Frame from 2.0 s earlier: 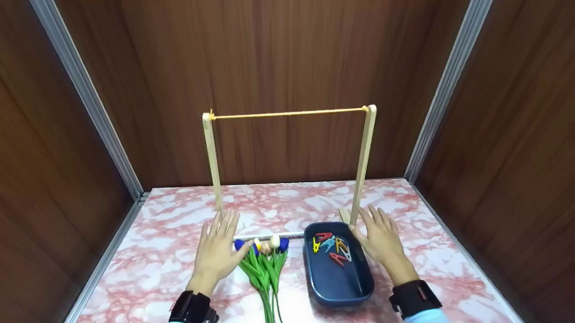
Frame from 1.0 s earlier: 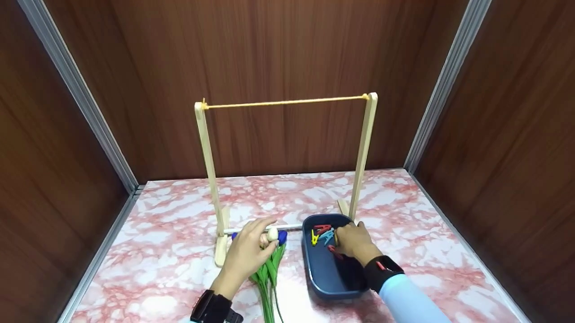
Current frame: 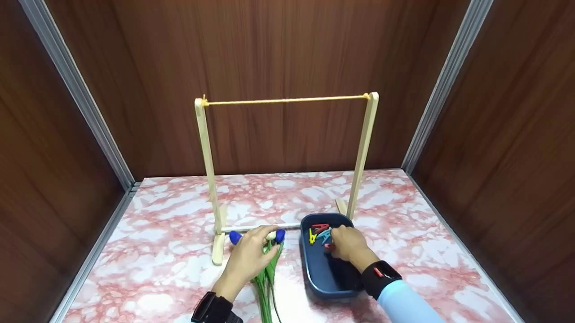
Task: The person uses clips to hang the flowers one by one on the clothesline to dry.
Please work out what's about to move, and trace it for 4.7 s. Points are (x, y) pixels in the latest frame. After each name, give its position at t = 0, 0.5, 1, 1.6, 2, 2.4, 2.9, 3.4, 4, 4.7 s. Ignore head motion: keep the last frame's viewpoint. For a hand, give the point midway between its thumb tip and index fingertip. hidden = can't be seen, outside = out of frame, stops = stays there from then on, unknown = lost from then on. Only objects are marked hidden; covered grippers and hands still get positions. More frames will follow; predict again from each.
red clothespin: (328, 246) (329, 230) (320, 216) (306, 219) (299, 214) (296, 211) (293, 209) (293, 208) (289, 208) (286, 207)
left hand: (284, 233) (283, 229) (288, 215) (299, 212) (301, 210) (300, 208) (298, 205) (298, 204) (293, 200) (289, 198)
right hand: (339, 245) (332, 228) (322, 215) (307, 216) (303, 216) (301, 215) (298, 215) (297, 213) (293, 211) (291, 209)

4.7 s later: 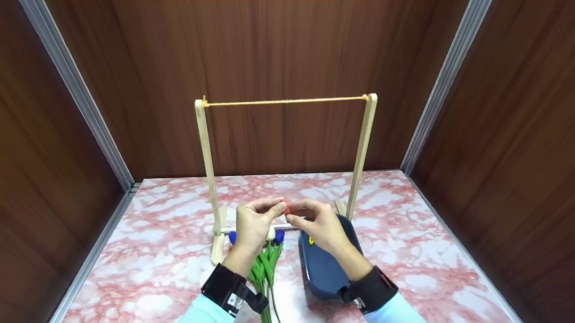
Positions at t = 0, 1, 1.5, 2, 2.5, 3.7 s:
red clothespin: (286, 207) (265, 206) (262, 205) (262, 205) (258, 203) (232, 138)
blue tulip: hidden (250, 267) (249, 267) (248, 260) (252, 236) (271, 174)
left hand: (289, 198) (266, 192) (263, 192) (263, 192) (258, 190) (233, 124)
right hand: (291, 209) (269, 286) (268, 288) (260, 266) (263, 243) (273, 163)

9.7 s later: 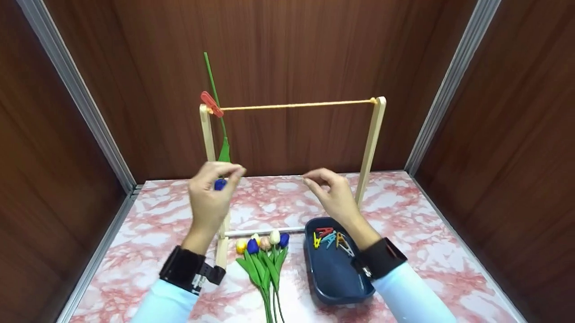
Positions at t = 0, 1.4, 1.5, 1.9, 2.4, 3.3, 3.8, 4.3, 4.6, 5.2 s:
red clothespin: (324, 231) (324, 231) (324, 231) hidden hidden (315, 213) (295, 215) (291, 208) (290, 203) (288, 202)
left hand: (247, 167) (278, 226) (278, 227) (283, 233) (284, 232) (288, 223) (296, 218) (297, 212) (296, 208) (294, 206)
right hand: (308, 177) (334, 238) (333, 239) (332, 237) (329, 237) (316, 209) (298, 207) (295, 202) (296, 193) (291, 199)

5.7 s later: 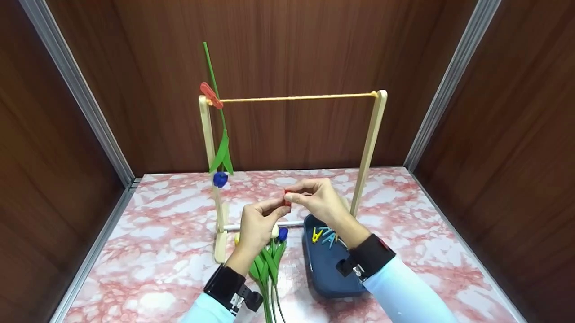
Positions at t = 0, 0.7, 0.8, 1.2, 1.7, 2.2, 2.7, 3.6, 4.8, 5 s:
red clothespin: (287, 199) (294, 197) (296, 196) (299, 198) (302, 200) (303, 202) (303, 203) (305, 200) stops
white tulip: (274, 266) (274, 266) (274, 266) (274, 266) (274, 266) (275, 259) (275, 262) (282, 241) (253, 143) (248, 130)
left hand: (294, 200) (274, 197) (271, 201) (277, 240) (287, 279) (284, 290) (282, 285) (295, 249) (257, 146) (254, 133)
right hand: (289, 191) (296, 184) (298, 184) (301, 186) (306, 188) (307, 189) (306, 190) (310, 187) stops

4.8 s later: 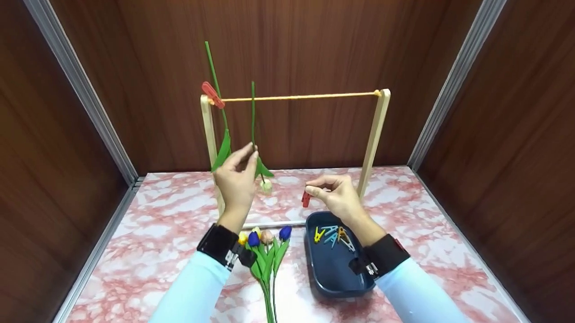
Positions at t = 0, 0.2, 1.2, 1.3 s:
red clothespin: (306, 197) (306, 197) (277, 124) (271, 108)
white tulip: (254, 144) (249, 130) (243, 119) (242, 118)
left hand: (259, 145) (256, 133) (248, 116) (248, 115)
right hand: (310, 185) (310, 185) (284, 109) (279, 93)

